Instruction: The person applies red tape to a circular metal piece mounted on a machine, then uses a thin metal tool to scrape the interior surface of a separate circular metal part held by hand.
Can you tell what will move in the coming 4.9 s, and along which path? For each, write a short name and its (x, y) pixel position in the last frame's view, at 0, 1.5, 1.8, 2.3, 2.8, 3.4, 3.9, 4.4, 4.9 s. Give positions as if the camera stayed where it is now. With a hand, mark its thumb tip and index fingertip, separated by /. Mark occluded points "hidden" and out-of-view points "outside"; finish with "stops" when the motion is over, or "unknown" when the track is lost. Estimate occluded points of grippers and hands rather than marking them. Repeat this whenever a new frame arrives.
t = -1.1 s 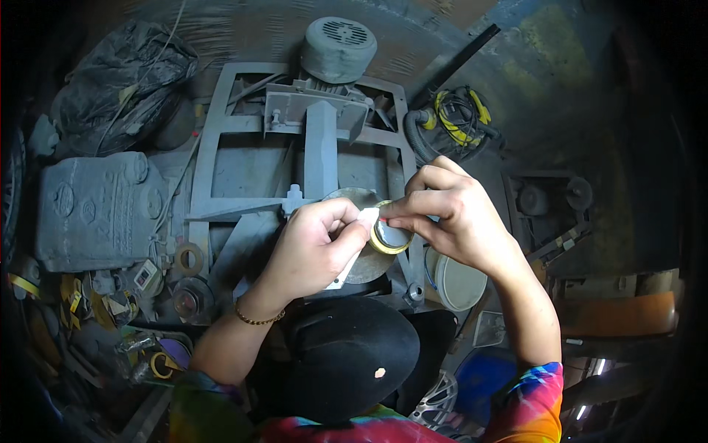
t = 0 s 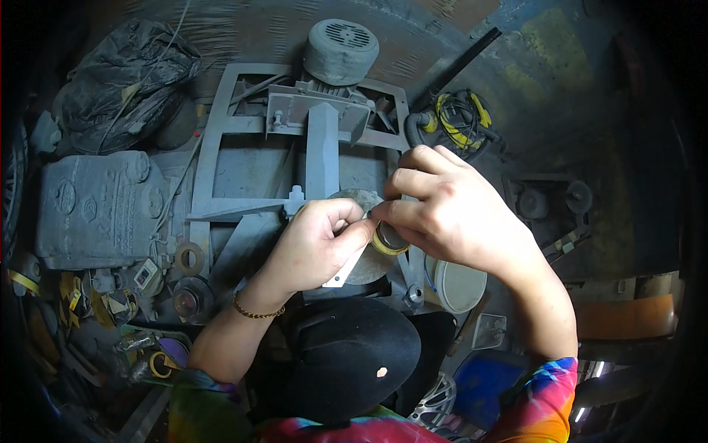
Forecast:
flat metal blade: (351, 255) (354, 250) (352, 252) (351, 255) (352, 251) (353, 250) (308, 257) (260, 284) (223, 304)
piece of red tape: hidden (397, 217) (387, 218) (392, 218) (396, 218) (400, 217) (459, 259) (465, 288) hidden
left hand: (369, 227)/(365, 242) (371, 224)/(368, 240) (371, 225)/(366, 241) (369, 227)/(366, 242) (368, 223)/(363, 240) (375, 224)/(363, 241) (314, 218)/(308, 234) (200, 269)/(197, 286) (175, 280)/(177, 293)
right hand: (401, 229)/(393, 218) (426, 212)/(427, 196) (404, 225)/(404, 208) (406, 233)/(400, 216) (414, 227)/(417, 212) (419, 233)/(422, 215) (469, 263)/(473, 258) (468, 287)/(467, 288) (425, 286)/(432, 281)

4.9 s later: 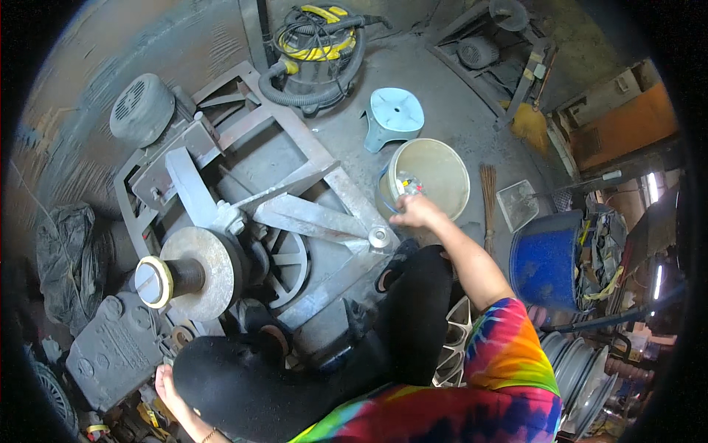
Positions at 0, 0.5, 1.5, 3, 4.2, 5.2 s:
flat metal blade: (176, 373) (182, 387) (181, 381) hidden outside outside
round metal cup with center hole: (379, 236) (378, 223) (351, 349) (312, 380) (277, 350) (282, 327)
left hand: (162, 368)/(169, 376) (162, 365)/(170, 378) (160, 365)/(168, 370) outside/(165, 425) outside outside
right hand: (394, 219)/(403, 207) (377, 228)/(382, 217) (428, 309)/(315, 286) (379, 310)/(270, 308) (323, 265)/(270, 276) (318, 248)/(272, 259)

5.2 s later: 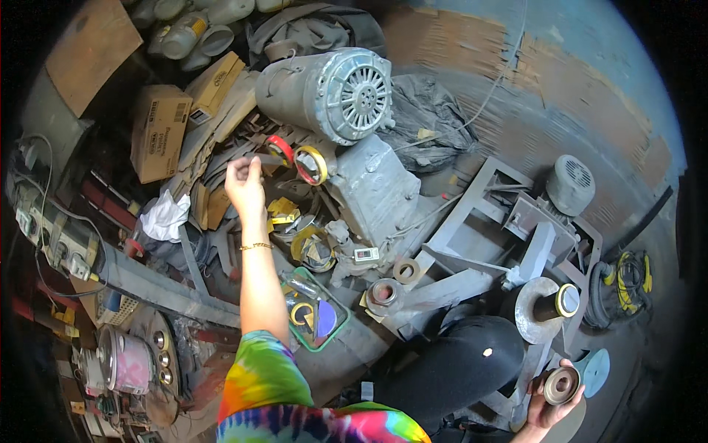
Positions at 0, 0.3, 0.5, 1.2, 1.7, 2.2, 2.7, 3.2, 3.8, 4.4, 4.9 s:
flat metal blade: (263, 161) (281, 199) (294, 196) (282, 186) hidden hidden hidden hidden (536, 370) (550, 392) (550, 391)
round metal cup with center hole: (561, 385) (571, 377) (583, 370) (577, 367) (576, 369) (585, 385) (565, 386) (536, 389) (549, 404) (556, 419) (551, 415)
left hand: (256, 160)/(252, 162) (273, 206)/(273, 206) (288, 203)/(289, 202) (294, 186)/(297, 186) (298, 183)/(305, 184) (294, 288)/(294, 295) (316, 327)/(312, 326) (299, 306)/(302, 302) (527, 354)/(554, 354) (531, 398)/(553, 398) (533, 390)/(555, 394)
right hand: (585, 381)/(566, 359) (593, 373)/(575, 351) (609, 367)/(585, 341) (601, 362)/(579, 336) (600, 362)/(578, 336) (598, 381)/(583, 360) (590, 382)/(562, 364) (556, 401)/(542, 364) (547, 429)/(562, 383) (541, 440)/(572, 406) (531, 436)/(566, 403)

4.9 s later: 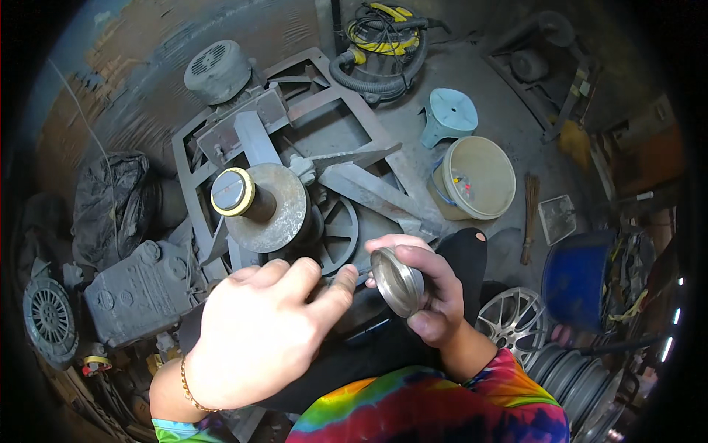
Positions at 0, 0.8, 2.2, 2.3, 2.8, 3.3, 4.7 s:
flat metal blade: (337, 282) (345, 274) (356, 258) hidden hidden hidden (306, 271)
round metal cup with center hole: (396, 281) (393, 275) (385, 275) (380, 281) (376, 287) (377, 288) (375, 281)
left hand: (311, 313)/(349, 276) (296, 299)/(334, 276) (325, 296)/(356, 265) (326, 291)/(357, 261) (332, 300)/(352, 272) (326, 294)/(356, 268) (311, 291)/(342, 266)
right hand: (409, 320)/(394, 248) (422, 303)/(386, 241) (408, 306)/(394, 227) (407, 309)/(392, 231) (410, 304)/(377, 237) (420, 292)/(369, 237) (418, 284)/(363, 232)

